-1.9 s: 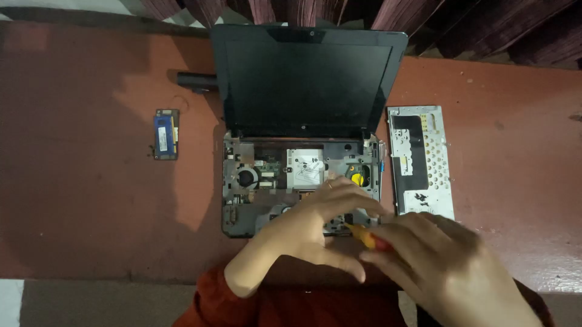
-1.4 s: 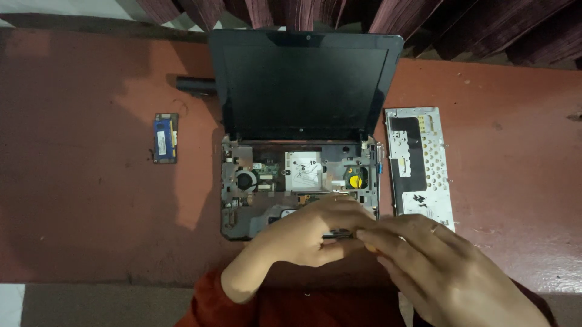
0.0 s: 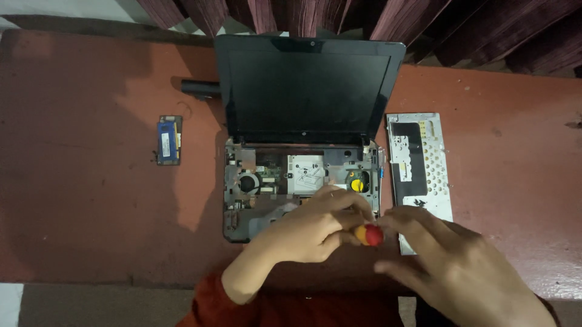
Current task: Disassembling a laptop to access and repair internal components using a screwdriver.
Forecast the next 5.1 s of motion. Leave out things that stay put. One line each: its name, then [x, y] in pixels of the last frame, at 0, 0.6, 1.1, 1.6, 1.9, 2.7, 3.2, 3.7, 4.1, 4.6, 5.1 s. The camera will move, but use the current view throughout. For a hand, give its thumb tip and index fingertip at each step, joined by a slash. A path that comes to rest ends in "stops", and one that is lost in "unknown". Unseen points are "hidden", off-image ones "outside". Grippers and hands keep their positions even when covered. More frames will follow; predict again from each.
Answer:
yellow screwdriver with red cap: [365, 234] [366, 238] [359, 238] [358, 240] [368, 240] [383, 216] [366, 208] [372, 236] [382, 243] [369, 256] [330, 238]
left hand: [351, 234]/[366, 237] [360, 244]/[362, 232] [331, 263]/[325, 190] [307, 237]/[309, 208] [308, 237]/[308, 208] [258, 239]/[263, 230] [258, 226]/[256, 234] [275, 204]/[287, 204] [291, 213]/[298, 211] [285, 212]/[295, 211] [267, 228]/[266, 208]
right hand: [379, 268]/[383, 221] [350, 253]/[380, 233] [369, 260]/[360, 236] [354, 251]/[363, 246] [373, 263]/[371, 238] [390, 222]/[416, 206] [372, 219]/[394, 198] [456, 245]/[434, 241] [463, 245]/[413, 235] [406, 284]/[394, 257] [332, 249]/[362, 237]

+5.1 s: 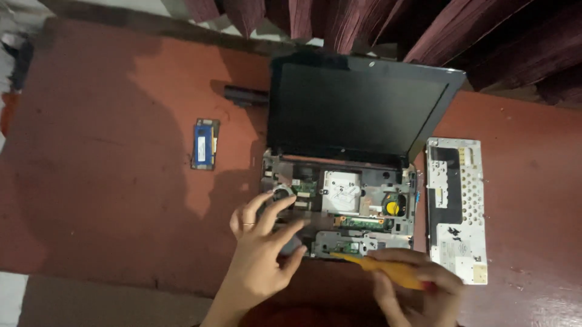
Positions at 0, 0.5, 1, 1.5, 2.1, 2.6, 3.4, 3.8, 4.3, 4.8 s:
yellow screwdriver with red cap: [376, 266] [349, 260] [314, 270] [325, 266] [330, 271] [323, 272] [329, 267] [331, 273] [324, 277] [319, 282]
left hand: [306, 247]/[305, 226] [305, 257]/[313, 233] [307, 252]/[313, 231] [332, 277]/[330, 231] [316, 311]/[345, 245] [319, 283]/[345, 257] [336, 286]/[340, 253] [329, 283]/[353, 249] [325, 274]/[340, 234] [307, 253]/[321, 215]
right hand: [376, 276]/[414, 270] [346, 272]/[370, 266] outside/[309, 299] [307, 286]/[342, 271] [310, 289]/[357, 274] [328, 304]/[323, 273] [311, 284]/[355, 272] [328, 298]/[329, 266] [336, 285]/[322, 290] [305, 290]/[301, 282]

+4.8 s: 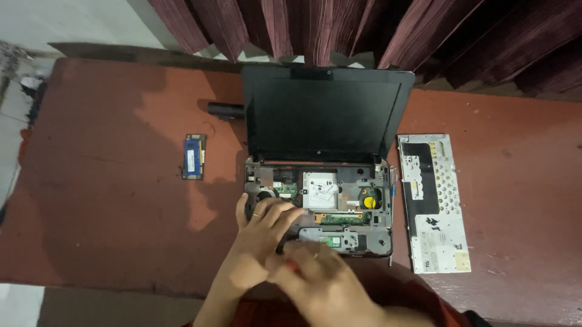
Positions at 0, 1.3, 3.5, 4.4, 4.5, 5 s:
yellow screwdriver with red cap: [291, 264] hidden [399, 236] stops
black laptop palmrest cover: [318, 212] [318, 203] [306, 220] [316, 218] stops
left hand: [290, 248]/[301, 212] [273, 239]/[281, 200] [249, 241]/[237, 230] [250, 223]/[244, 210] [248, 221]/[244, 207] [244, 219]/[244, 209]
right hand: [279, 273]/[273, 264] [381, 225]/[376, 216] [402, 227]/[397, 219] [396, 228]/[399, 195] [394, 227]/[399, 195] [392, 223]/[395, 206]

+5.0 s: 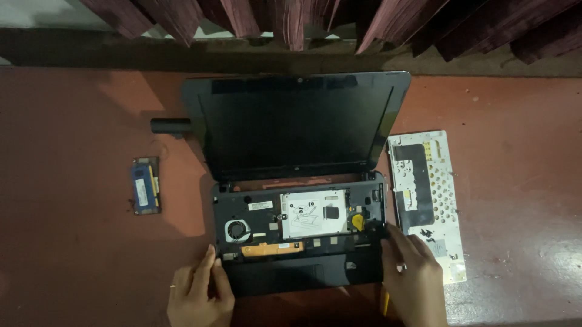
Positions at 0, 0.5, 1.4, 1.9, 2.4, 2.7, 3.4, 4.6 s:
left hand: [215, 260]/[213, 249] [401, 233]/[429, 212] [396, 224]/[393, 232] [390, 223]/[392, 226] [393, 224]/[389, 227] [383, 233]/[400, 222] [220, 236]/[211, 220] [292, 247]/[268, 196]
right hand: [385, 245]/[387, 224] [400, 255]/[394, 242] [394, 255]/[389, 249] [395, 256]/[389, 246] [393, 254]/[389, 248] [382, 247]/[385, 238] [385, 206]/[386, 176] [374, 205]/[382, 179]

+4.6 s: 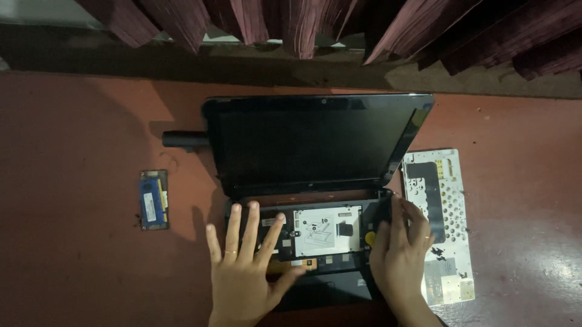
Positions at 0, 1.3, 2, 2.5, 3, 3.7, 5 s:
left hand: [305, 268]/[281, 215] [324, 290]/[281, 226] [351, 296]/[315, 224] [376, 292]/[352, 223] [378, 296]/[347, 222] [366, 301]/[336, 230] [275, 315]/[266, 218]
right hand: [386, 224]/[395, 199] [334, 258]/[353, 214] [467, 268]/[458, 258] [395, 293]/[404, 267] [386, 239]/[396, 210] [363, 313]/[388, 230] [460, 272]/[457, 256]

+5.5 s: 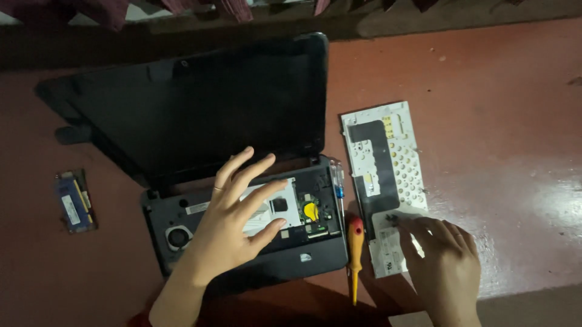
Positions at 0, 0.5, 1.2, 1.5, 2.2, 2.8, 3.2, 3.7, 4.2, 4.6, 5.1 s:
left hand: [285, 218]/[286, 185] [271, 210]/[275, 190] [272, 207]/[275, 191] [269, 208]/[274, 191] [264, 215]/[267, 197] [264, 217]/[266, 200] [269, 219]/[272, 200] [274, 213]/[279, 194] stops
right hand: [407, 228]/[403, 225] [400, 238]/[397, 226] [394, 247]/[393, 238] [333, 222]/[334, 217] [303, 198]/[300, 198] [298, 210]/[293, 203] [342, 228]/[333, 227] [394, 234]/[394, 227] [384, 236]/[385, 230] [330, 207]/[330, 205] [331, 222]/[325, 205]

